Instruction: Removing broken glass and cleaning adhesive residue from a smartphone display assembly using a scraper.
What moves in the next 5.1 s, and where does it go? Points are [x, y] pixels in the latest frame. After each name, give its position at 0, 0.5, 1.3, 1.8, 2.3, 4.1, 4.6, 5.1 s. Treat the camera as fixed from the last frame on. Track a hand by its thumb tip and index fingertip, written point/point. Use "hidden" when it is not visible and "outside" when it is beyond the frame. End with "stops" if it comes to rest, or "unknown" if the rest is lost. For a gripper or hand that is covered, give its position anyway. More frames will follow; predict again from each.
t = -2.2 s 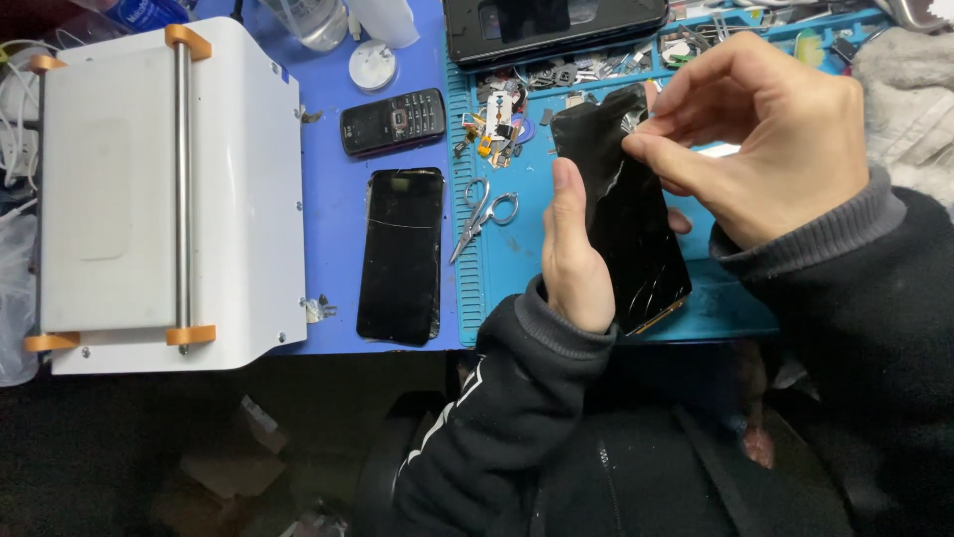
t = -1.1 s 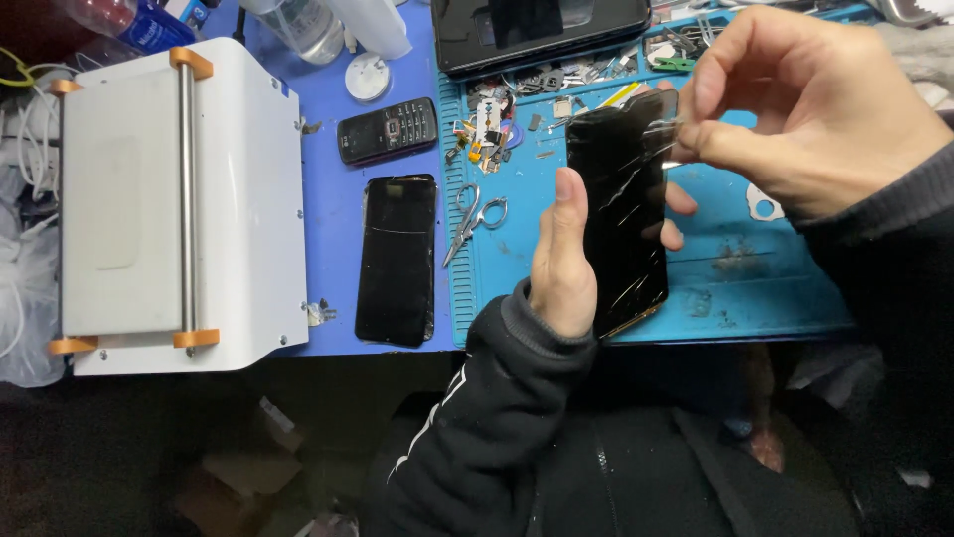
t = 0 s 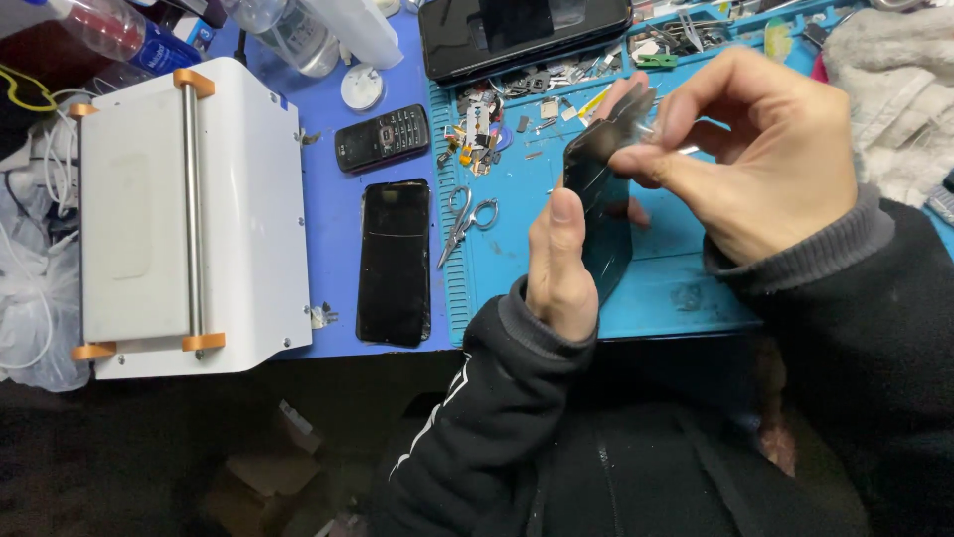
black smartphone display panel: [604, 194] [605, 199] [608, 205] [611, 182] [616, 205] [570, 173] [575, 176] [562, 188]
left hand: [555, 190]/[612, 112] [554, 190]/[629, 175] [550, 177]/[652, 178] [572, 179]/[629, 122] [558, 177]/[637, 112] [499, 137]/[571, 65] [505, 138]/[579, 68] [492, 157]/[547, 68]
right hand: [631, 157]/[670, 123] [620, 154]/[662, 114] [665, 161]/[691, 106] [659, 130]/[659, 99] [648, 136]/[656, 90] unknown

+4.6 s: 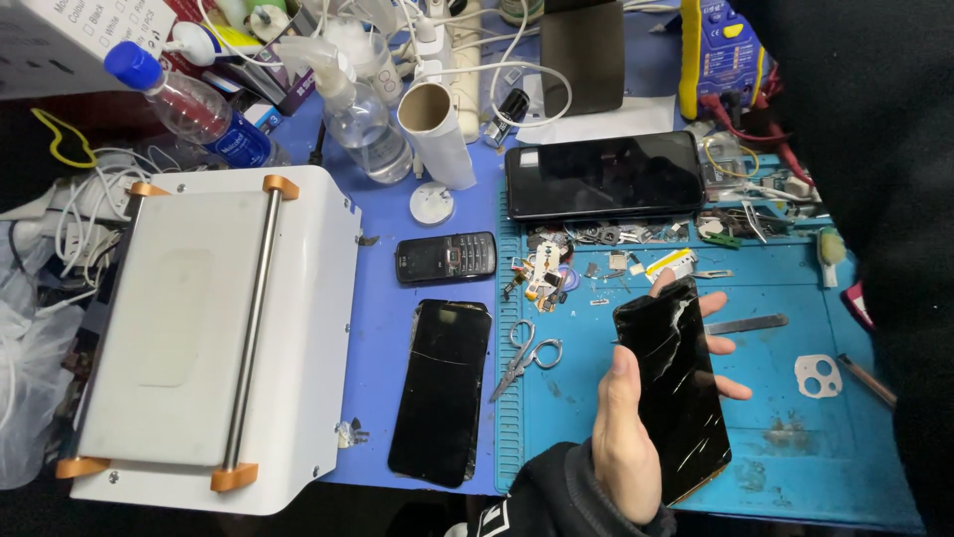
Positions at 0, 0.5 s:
left hand: [614, 343]/[674, 276] [601, 362]/[645, 271]

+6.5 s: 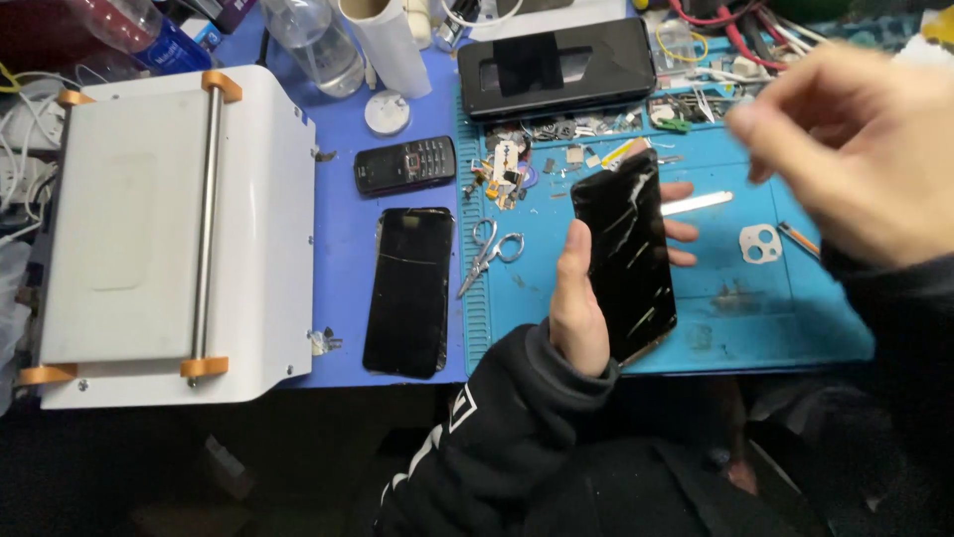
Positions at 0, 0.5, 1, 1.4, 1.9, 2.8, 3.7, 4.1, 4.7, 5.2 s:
black smartphone display panel: [626, 257] [654, 270] [653, 263] [625, 262] [615, 262] [629, 262] [615, 263] [616, 262] [613, 260] [603, 250]
left hand: [574, 222]/[638, 159] [640, 284]/[641, 176] [637, 290]/[640, 185] [567, 229]/[658, 231] [558, 220]/[651, 214] [582, 229]/[660, 226] [564, 221]/[641, 216] [566, 223]/[642, 220] [561, 221]/[641, 219] [555, 225]/[612, 181]
right hand: [720, 169]/[728, 164] [661, 220]/[658, 214] [664, 220]/[658, 228] [653, 214]/[657, 211] [655, 195]/[660, 187] [664, 222]/[684, 181] [642, 239]/[639, 182] [630, 234]/[639, 183] [652, 210]/[661, 185] [628, 230]/[635, 208]

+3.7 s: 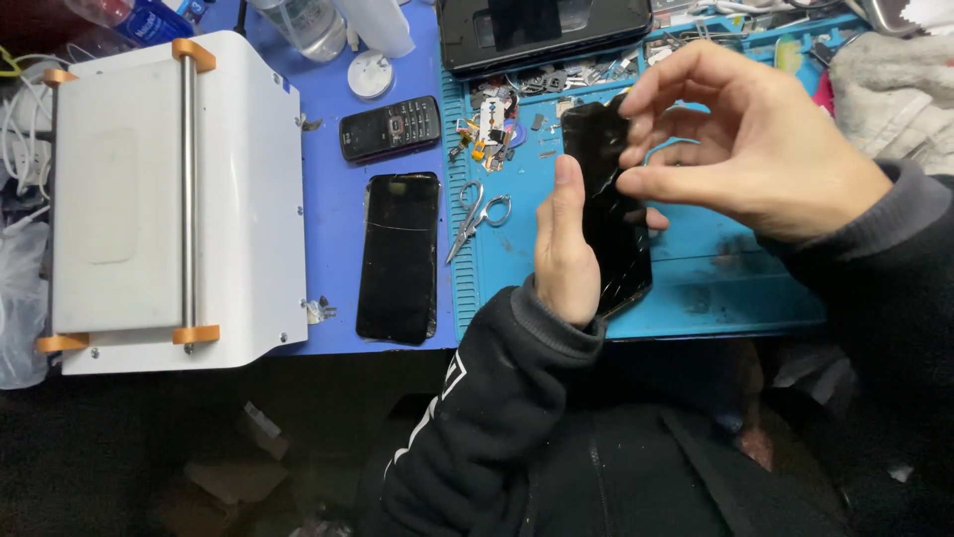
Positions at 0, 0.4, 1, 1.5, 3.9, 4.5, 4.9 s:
black smartphone display panel: [611, 209] [612, 208] [609, 205] [595, 194] [604, 168] stops
left hand: [554, 164]/[641, 156] [556, 166]/[643, 160] [551, 164]/[640, 159] [540, 166]/[606, 116] [531, 129]/[628, 87] stops
right hand: [639, 179]/[635, 115] [626, 174]/[635, 115] [650, 146]/[659, 115] [623, 169]/[632, 145] unknown

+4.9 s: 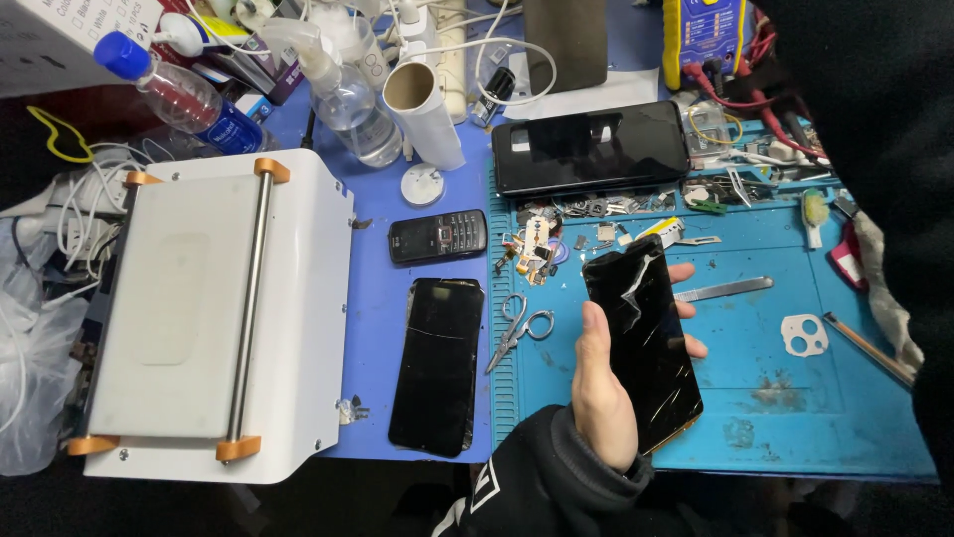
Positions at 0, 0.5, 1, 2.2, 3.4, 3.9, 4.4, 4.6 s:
black smartphone display panel: [645, 343] [648, 342] [645, 343] [650, 374] [641, 357] stops
left hand: [579, 303]/[666, 266] [585, 301]/[673, 268] [582, 303]/[663, 261] [603, 349]/[651, 269] [588, 319]/[676, 300] [581, 322]/[637, 270] [567, 311]/[610, 275] [569, 303]/[682, 301]

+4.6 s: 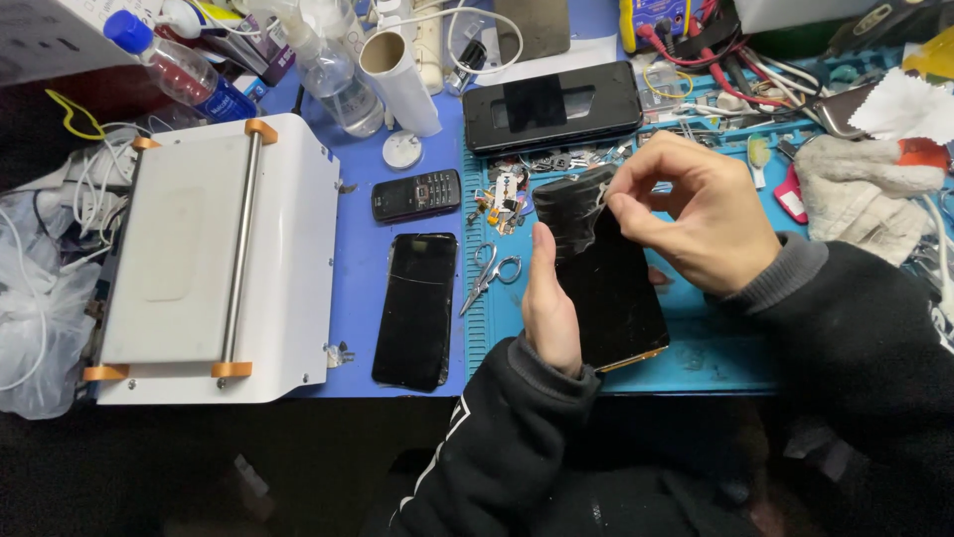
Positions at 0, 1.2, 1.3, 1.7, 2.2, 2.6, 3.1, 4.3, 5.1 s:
left hand: [536, 226]/[639, 219] [556, 240]/[617, 213] [551, 238]/[617, 227] [534, 227]/[618, 211] [542, 225]/[609, 211] [544, 222]/[621, 207] [564, 227]/[643, 226] [558, 227]/[632, 231] [553, 230]/[598, 241]
right hand: [616, 207]/[618, 197] [594, 225]/[598, 222] [593, 222]/[597, 221] [610, 209]/[618, 209] [590, 244]/[582, 218] [591, 221]/[616, 183] [629, 234]/[646, 201] [610, 247]/[614, 198] [613, 226]/[616, 205]

